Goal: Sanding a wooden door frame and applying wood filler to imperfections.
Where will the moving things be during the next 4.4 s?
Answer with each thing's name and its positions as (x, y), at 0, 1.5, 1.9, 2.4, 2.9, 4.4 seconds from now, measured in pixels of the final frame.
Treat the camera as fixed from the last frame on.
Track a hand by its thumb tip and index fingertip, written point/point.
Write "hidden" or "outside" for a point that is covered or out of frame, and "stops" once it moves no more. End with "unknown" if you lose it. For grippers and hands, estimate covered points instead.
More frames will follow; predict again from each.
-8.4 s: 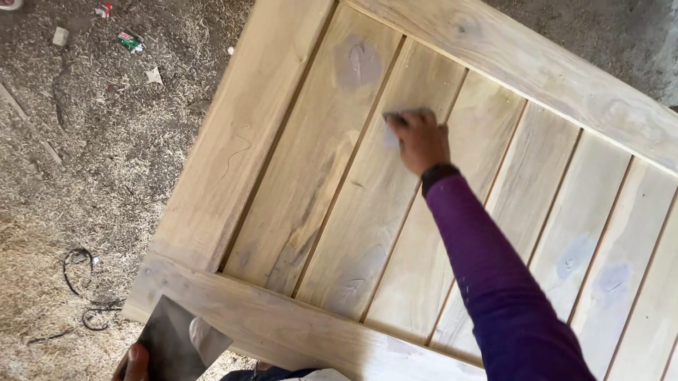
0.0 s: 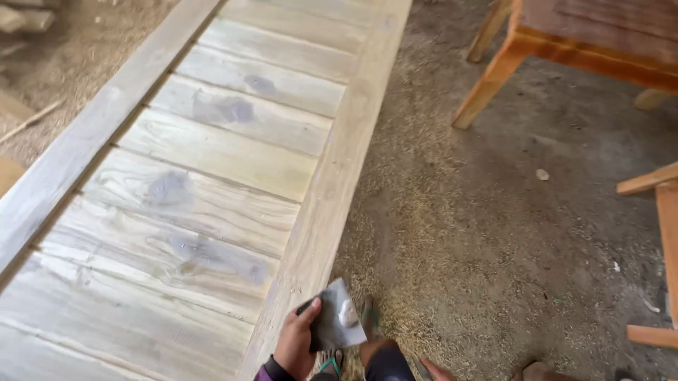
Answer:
wide metal scraper with filler: (336, 317) (296, 122) (304, 140) (360, 202) (369, 195) (416, 278)
small metal putty scraper: hidden (311, 76) (323, 100) (307, 112) (309, 123) hidden
left hand: (317, 301)/(331, 302) (281, 121)/(293, 125) (294, 150)/(292, 150) (359, 215)/(357, 216) (370, 209)/(364, 209) (420, 300)/(411, 296)
right hand: (422, 375)/(418, 350) (332, 82)/(313, 81) (334, 98)/(326, 106) (327, 109)/(318, 120) (314, 112)/(309, 127) (367, 161)/(357, 173)

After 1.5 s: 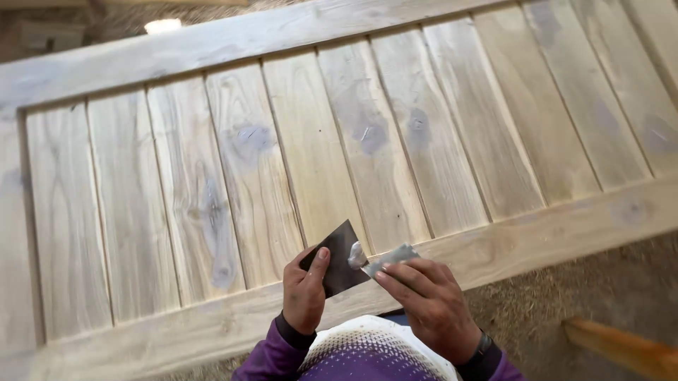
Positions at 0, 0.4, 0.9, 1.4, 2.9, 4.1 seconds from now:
wide metal scraper with filler: (339, 261) (327, 282) (320, 366) (328, 380) outside outside
small metal putty scraper: (390, 260) (417, 239) (406, 212) (394, 225) hidden (413, 318)
left hand: (325, 250)/(338, 256) (301, 288)/(309, 276) outside/(304, 371) outside outside outside
right hand: (401, 292)/(381, 272) (428, 250)/(410, 250) (425, 232)/(406, 231) (409, 223)/(391, 226) (386, 326)/(368, 320) (436, 319)/(415, 317)

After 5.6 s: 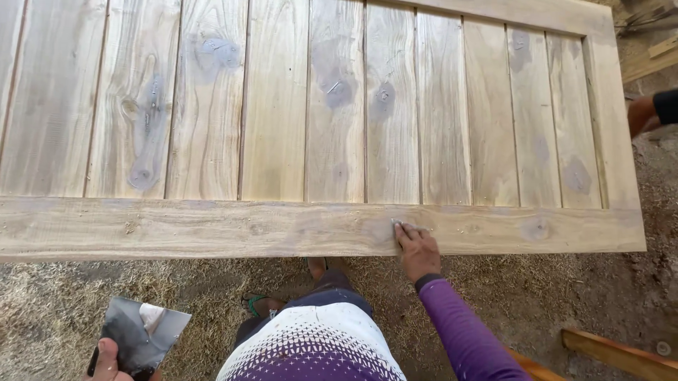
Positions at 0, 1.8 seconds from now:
small metal putty scraper: (398, 226) (368, 217)
right hand: (399, 239)/(397, 224) (369, 228)/(361, 215)

